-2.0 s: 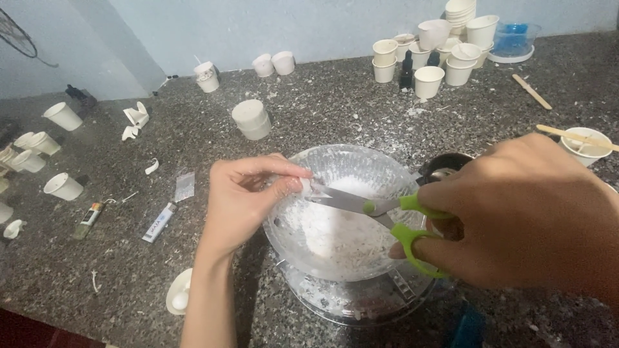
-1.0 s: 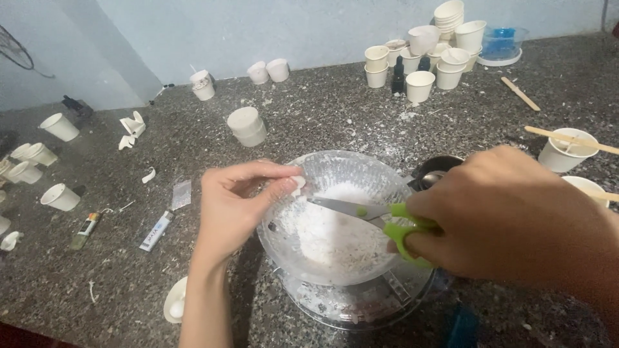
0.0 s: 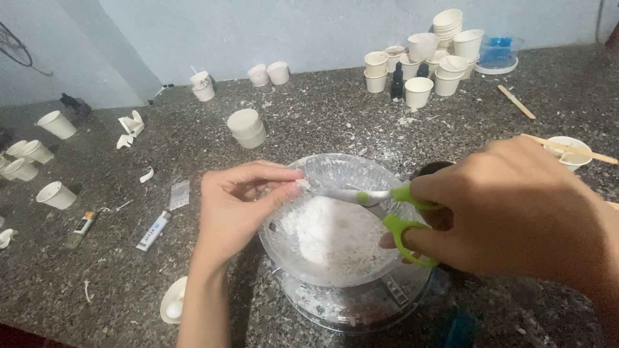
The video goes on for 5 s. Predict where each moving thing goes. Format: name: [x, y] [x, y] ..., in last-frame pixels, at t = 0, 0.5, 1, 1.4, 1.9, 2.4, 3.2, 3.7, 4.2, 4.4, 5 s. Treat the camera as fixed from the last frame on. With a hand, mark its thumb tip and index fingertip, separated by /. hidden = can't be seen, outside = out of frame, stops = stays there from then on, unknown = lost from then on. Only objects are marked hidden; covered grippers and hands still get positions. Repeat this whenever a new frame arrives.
green-handled scissors: [364, 197] [357, 195] [357, 197] [356, 193] [357, 194] [356, 190] [353, 197] [377, 197] [375, 186] [386, 173] [351, 178]
small white chunk: [303, 185] [303, 181] [301, 181] [302, 180] [301, 176] [301, 177] [301, 182] [309, 167] [305, 170] [301, 171] [314, 152]
left hand: [298, 189]/[296, 173] [303, 191]/[299, 171] [298, 188]/[296, 171] [301, 189]/[297, 171] [299, 185]/[297, 166] [300, 185]/[297, 166] [297, 185]/[294, 171] [303, 175]/[304, 164] [302, 182]/[304, 165] [300, 190]/[299, 162] [309, 166]/[316, 150]
right hand: [400, 231]/[456, 234] [404, 214]/[450, 230] [399, 228]/[448, 235] [396, 215]/[436, 232] [401, 224]/[457, 233] [402, 209]/[456, 219] [396, 217]/[426, 227] [409, 227]/[460, 235] [414, 211]/[415, 204] [424, 202]/[426, 194] [379, 225]/[391, 218]

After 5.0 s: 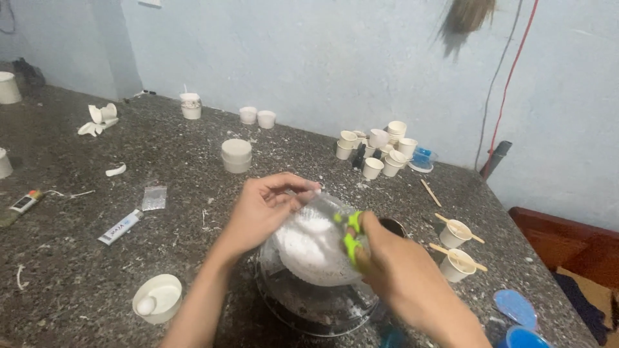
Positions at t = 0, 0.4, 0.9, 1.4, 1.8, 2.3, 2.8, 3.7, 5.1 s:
green-handled scissors: [339, 218] [344, 238] [364, 203] [343, 218] [340, 212] [339, 213] [337, 217] [339, 220] [336, 224]
small white chunk: [316, 191] [311, 185] [313, 188] [310, 188] [308, 185] [305, 183] [304, 191] stops
left hand: [309, 201]/[318, 190] [309, 190]/[312, 184] [310, 196]/[313, 182] [306, 193]/[309, 179] [307, 196]/[309, 179] [305, 195]/[307, 180] stops
right hand: [353, 258]/[364, 254] [363, 264]/[362, 272] [360, 239]/[377, 248] [349, 256]/[374, 253] [349, 253]/[377, 251] [350, 251]/[373, 251] [345, 252]/[371, 258] [334, 256]/[368, 265] [335, 262]/[376, 274]

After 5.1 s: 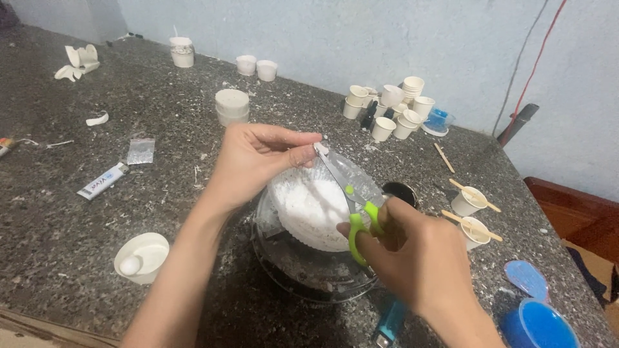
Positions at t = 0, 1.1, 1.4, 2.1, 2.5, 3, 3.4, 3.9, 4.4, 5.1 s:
left hand: [314, 156]/[316, 138] [314, 158]/[315, 140] [316, 158]/[317, 139] [318, 161]/[322, 148] [318, 160]/[322, 148] [315, 161]/[321, 148] [315, 163]/[321, 152] [314, 161]/[321, 148] stops
right hand: [347, 232]/[392, 247] [350, 232]/[396, 247] [351, 230]/[388, 250] [358, 230]/[397, 248] [361, 229]/[396, 250] [349, 230]/[391, 254] [359, 229]/[393, 252] [349, 235]/[397, 255] stops

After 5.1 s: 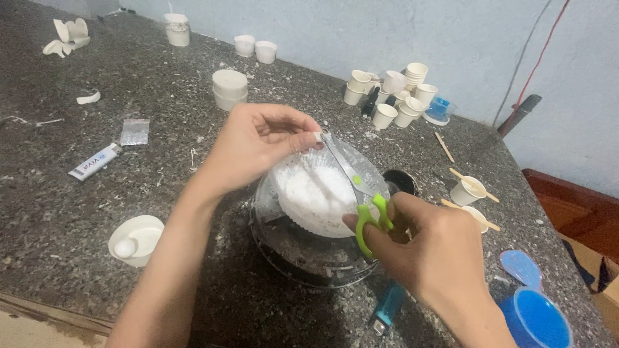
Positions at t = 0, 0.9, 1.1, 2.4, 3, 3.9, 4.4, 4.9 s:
green-handled scissors: [357, 180] [352, 182] [354, 178] [350, 180] [401, 149] [371, 161] [374, 155] [372, 165]
small white chunk: [318, 137] [323, 142] [322, 141] [327, 136] hidden hidden hidden [345, 120]
left hand: [318, 142]/[321, 130] [322, 147]/[326, 136] [320, 146]/[326, 134] [325, 148]/[327, 128] [314, 133]/[319, 120] [296, 193]/[306, 187] [313, 172]/[327, 178] [341, 130]/[348, 116]
right hand: [356, 221]/[398, 245] [353, 225]/[403, 247] [351, 222]/[400, 249] [351, 219]/[395, 246] [388, 181]/[401, 209] [390, 200]/[397, 198] [389, 195]/[394, 192] [360, 202]/[385, 228]

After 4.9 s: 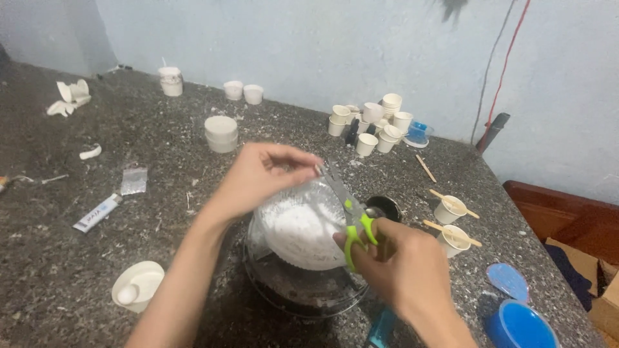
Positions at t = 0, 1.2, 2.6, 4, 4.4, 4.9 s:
green-handled scissors: [349, 205] [347, 210] [346, 213] [351, 213] [344, 217] [343, 219]
right hand: [341, 240]/[365, 264] [351, 249]/[388, 280] [351, 250]/[393, 279] [350, 253]/[389, 280] [346, 256]/[396, 282] [341, 259]/[385, 286]

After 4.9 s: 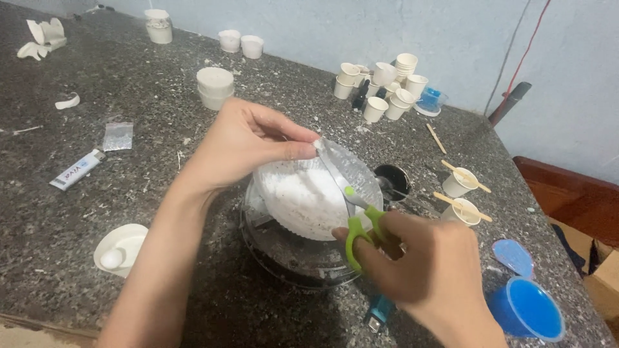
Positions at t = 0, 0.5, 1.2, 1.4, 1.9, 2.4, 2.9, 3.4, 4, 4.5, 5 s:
right hand: [345, 235]/[392, 265] [346, 235]/[374, 261] [344, 233]/[391, 260] [349, 231]/[400, 261] [346, 230]/[380, 259] [352, 227]/[399, 260] [350, 230]/[366, 242] [356, 226]/[400, 264] [350, 229]/[396, 262] [356, 227]/[386, 258] [344, 228]/[392, 261]

